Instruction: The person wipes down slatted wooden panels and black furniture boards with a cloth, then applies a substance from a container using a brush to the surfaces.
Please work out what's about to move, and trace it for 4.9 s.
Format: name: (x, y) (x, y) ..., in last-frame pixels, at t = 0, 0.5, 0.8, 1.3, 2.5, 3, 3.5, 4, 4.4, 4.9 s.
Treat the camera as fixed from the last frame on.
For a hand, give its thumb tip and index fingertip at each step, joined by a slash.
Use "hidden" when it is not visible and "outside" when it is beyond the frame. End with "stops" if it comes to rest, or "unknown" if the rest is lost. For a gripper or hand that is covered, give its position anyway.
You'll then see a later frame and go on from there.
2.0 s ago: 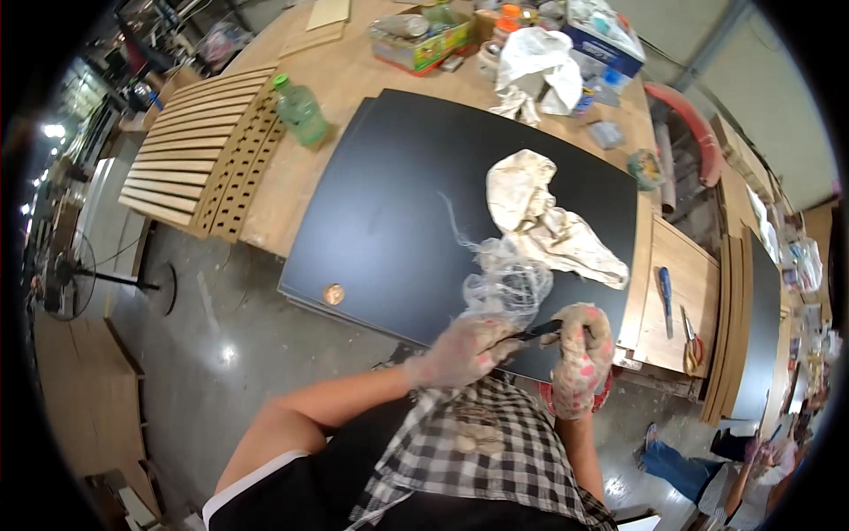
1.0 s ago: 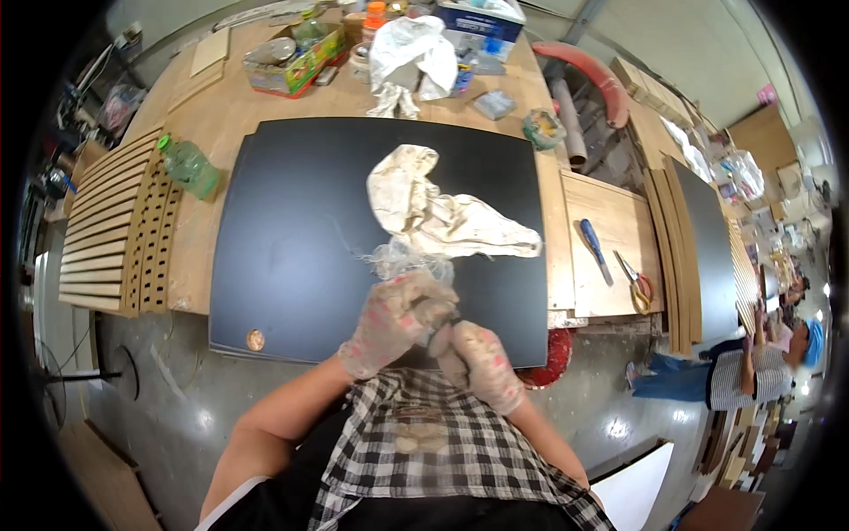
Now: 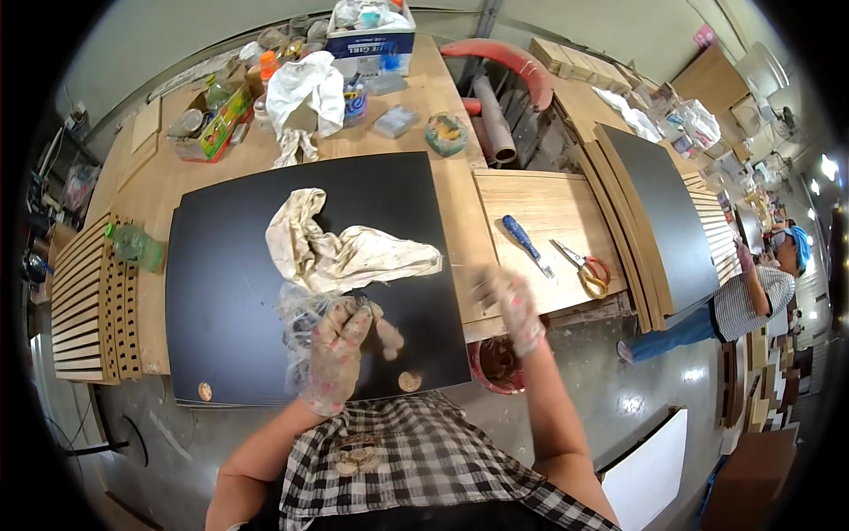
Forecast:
blue-handled scraper: (525, 244) (571, 249) (607, 374) (622, 359) (553, 361) (545, 339) (535, 337) stops
small dark metal blade: (361, 303) (471, 318) (515, 349) (523, 352) (513, 323) (513, 323) (512, 322) (512, 321) stops
left hand: (367, 315)/(381, 317) (471, 335)/(481, 325) (510, 358)/(512, 361) (521, 357)/(519, 368) (513, 326)/(518, 333) (509, 325)/(515, 331) (515, 321)/(519, 324) (508, 331)/(511, 329) (511, 322)/(509, 319) (494, 346)/(501, 331)
right hand: (482, 279)/(476, 279) (550, 260)/(554, 263) (577, 342)/(577, 351) (596, 334)/(595, 338) (546, 351)/(546, 328) (545, 359)/(548, 331) (537, 355)/(535, 339) (534, 348)/(532, 334) stops

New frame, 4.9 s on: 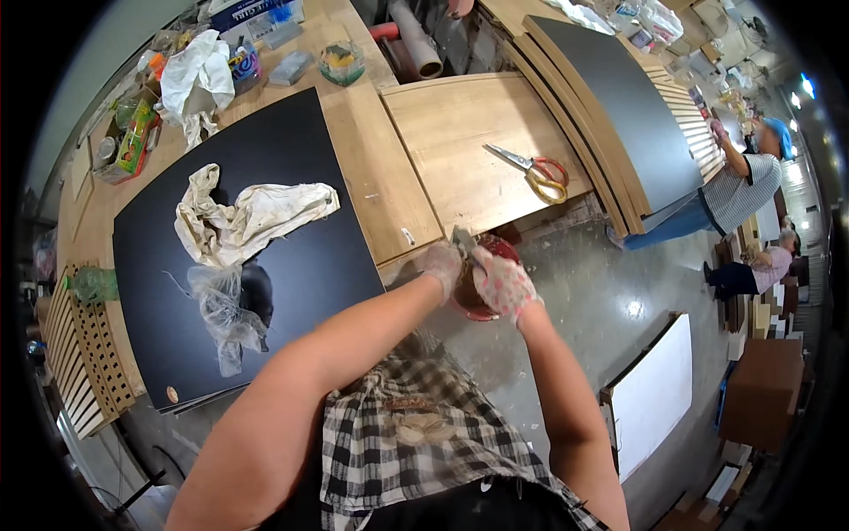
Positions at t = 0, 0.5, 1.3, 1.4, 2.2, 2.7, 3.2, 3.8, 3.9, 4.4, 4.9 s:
left hand: (445, 277)/(451, 258) (462, 266)/(456, 258) (458, 250)/(467, 249) (458, 250)/(464, 249) (464, 256)/(463, 257) (464, 253)/(462, 254) (466, 250)/(470, 253) (465, 261)/(459, 258) (469, 252)/(467, 254) (466, 244)/(465, 247) (465, 246)/(465, 249)

